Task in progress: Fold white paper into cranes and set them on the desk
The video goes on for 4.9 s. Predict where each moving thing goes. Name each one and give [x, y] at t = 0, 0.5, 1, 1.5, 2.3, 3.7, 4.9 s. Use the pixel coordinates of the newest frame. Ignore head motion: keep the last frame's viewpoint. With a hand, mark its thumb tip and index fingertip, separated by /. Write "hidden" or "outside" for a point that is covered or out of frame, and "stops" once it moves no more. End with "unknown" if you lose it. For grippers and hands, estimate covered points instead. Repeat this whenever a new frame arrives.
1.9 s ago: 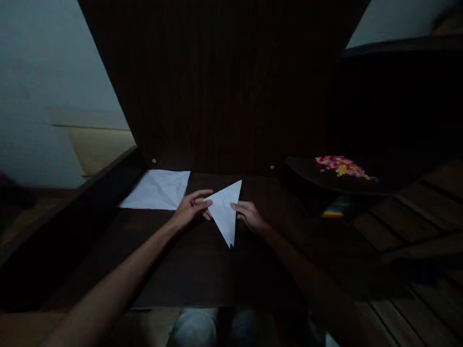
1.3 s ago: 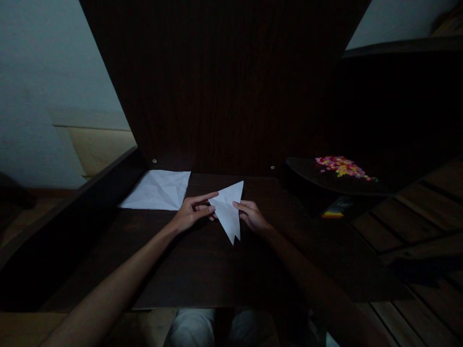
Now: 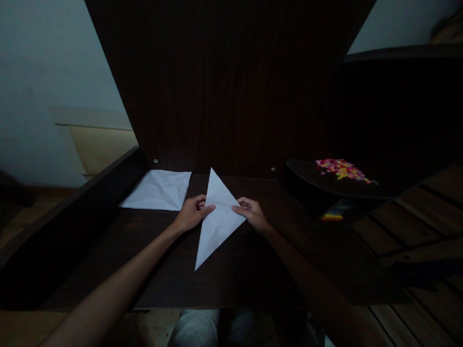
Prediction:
folded white paper: [219, 214] [223, 211] [225, 211] [226, 210] [228, 205] [225, 212] [230, 214]
left hand: [216, 208]/[214, 205] [213, 215]/[213, 195] [214, 215]/[219, 205] [215, 222]/[220, 211] [213, 216]/[217, 209] [213, 223]/[221, 202] [218, 226]/[223, 205]
right hand: [233, 207]/[234, 207] [237, 206]/[236, 199] [239, 207]/[235, 198] [240, 206]/[237, 199] [237, 209]/[233, 203] [221, 230]/[220, 216] [245, 204]/[242, 205]

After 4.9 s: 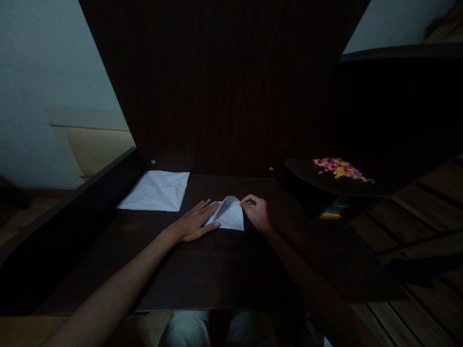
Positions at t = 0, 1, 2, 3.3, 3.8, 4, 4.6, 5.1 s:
folded white paper: [229, 214] [226, 219] [228, 215] [225, 215] [219, 218] [217, 223] [218, 224] [220, 226]
left hand: [217, 226]/[222, 205] [212, 227]/[222, 207] [218, 227]/[221, 210] [211, 226]/[220, 208] [212, 218]/[216, 211] [213, 214]/[214, 214] [210, 214]/[215, 213] [206, 219]/[215, 212]
right hand: [244, 204]/[241, 205] [237, 209]/[229, 208] [247, 202]/[237, 201] [233, 210]/[233, 198] [230, 212]/[225, 208] [230, 210]/[224, 210] [232, 211]/[227, 207] [234, 212]/[229, 208]

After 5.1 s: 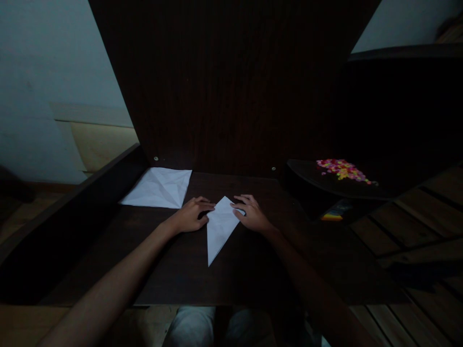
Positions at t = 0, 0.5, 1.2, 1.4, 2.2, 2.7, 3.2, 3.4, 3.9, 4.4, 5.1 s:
folded white paper: [221, 225] [225, 226] [224, 220] [223, 220] [224, 217] [224, 213] [225, 217] [226, 218] [228, 220] [229, 219] [231, 215]
left hand: [207, 217]/[217, 210] [213, 231]/[218, 212] [215, 227]/[211, 213] [215, 231]/[212, 212] [216, 230]/[211, 213] [216, 225]/[212, 212] [216, 229]/[213, 212] [216, 228]/[214, 214] [218, 230]/[217, 216] [217, 227]/[217, 217] [217, 225]/[218, 220]
right hand: [235, 211]/[230, 206] [240, 210]/[229, 203] [237, 218]/[227, 209] [234, 223]/[226, 211] [234, 227]/[224, 215] [234, 227]/[224, 217] [233, 219]/[224, 211] [232, 216]/[223, 209] [235, 213]/[226, 211] [232, 214]/[227, 215] [237, 209]/[230, 199]

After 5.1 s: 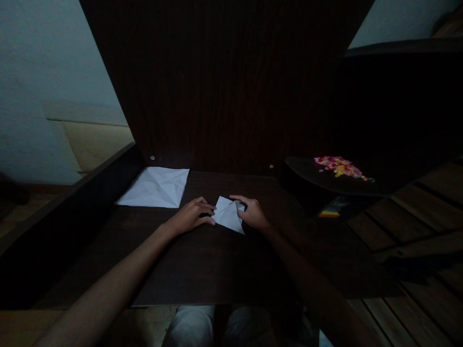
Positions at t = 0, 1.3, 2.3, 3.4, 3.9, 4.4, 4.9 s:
folded white paper: [229, 214] [230, 222] [226, 221] [224, 220] [221, 211] [222, 215] [220, 208]
left hand: [215, 224]/[216, 219] [214, 216]/[220, 212] [211, 212]/[213, 212] [214, 209]/[213, 207] [209, 198]/[207, 200] [214, 208]/[213, 203] [213, 204]/[211, 190]
right hand: [235, 207]/[228, 198] [234, 208]/[231, 210] [231, 214]/[228, 208] [226, 225]/[224, 202] [230, 214]/[232, 188] [232, 211]/[229, 197] [232, 208]/[228, 195]

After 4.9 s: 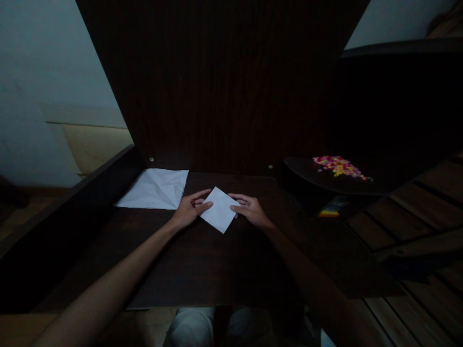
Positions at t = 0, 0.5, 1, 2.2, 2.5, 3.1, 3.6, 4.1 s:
folded white paper: [219, 209] [221, 203] [221, 204] [222, 221] [223, 211] stops
left hand: [213, 205]/[211, 191] [214, 207]/[214, 203] [208, 199]/[213, 203] [214, 218]/[216, 198] [212, 207]/[208, 192] [217, 225]/[217, 212] [213, 214]/[214, 210] [207, 210]/[214, 205]
right hand: [232, 209]/[227, 196] [235, 203]/[232, 190] [238, 197]/[233, 202] [232, 209]/[230, 191] [233, 206]/[231, 195] [237, 209]/[230, 202] [238, 210]/[230, 205] [235, 209]/[230, 206]

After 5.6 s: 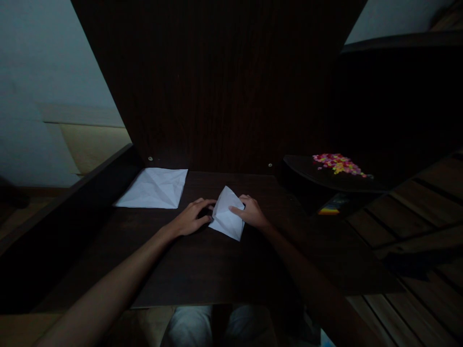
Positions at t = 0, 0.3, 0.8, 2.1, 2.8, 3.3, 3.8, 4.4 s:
folded white paper: [228, 214] [228, 213] [224, 219] [221, 216] [220, 222] [218, 223] [216, 209] [214, 208]
left hand: [211, 217]/[218, 203] [216, 216]/[219, 207] [215, 215]/[214, 202] [217, 220]/[218, 206] [217, 231]/[223, 209] [213, 224]/[225, 208] [206, 212]/[216, 210] [215, 223]/[218, 208]
right hand: [230, 207]/[234, 210] [230, 208]/[233, 210] [228, 205]/[229, 198] [227, 212]/[227, 206] [225, 212]/[222, 202] [227, 210]/[224, 200] [231, 208]/[229, 202] [227, 213]/[223, 204]

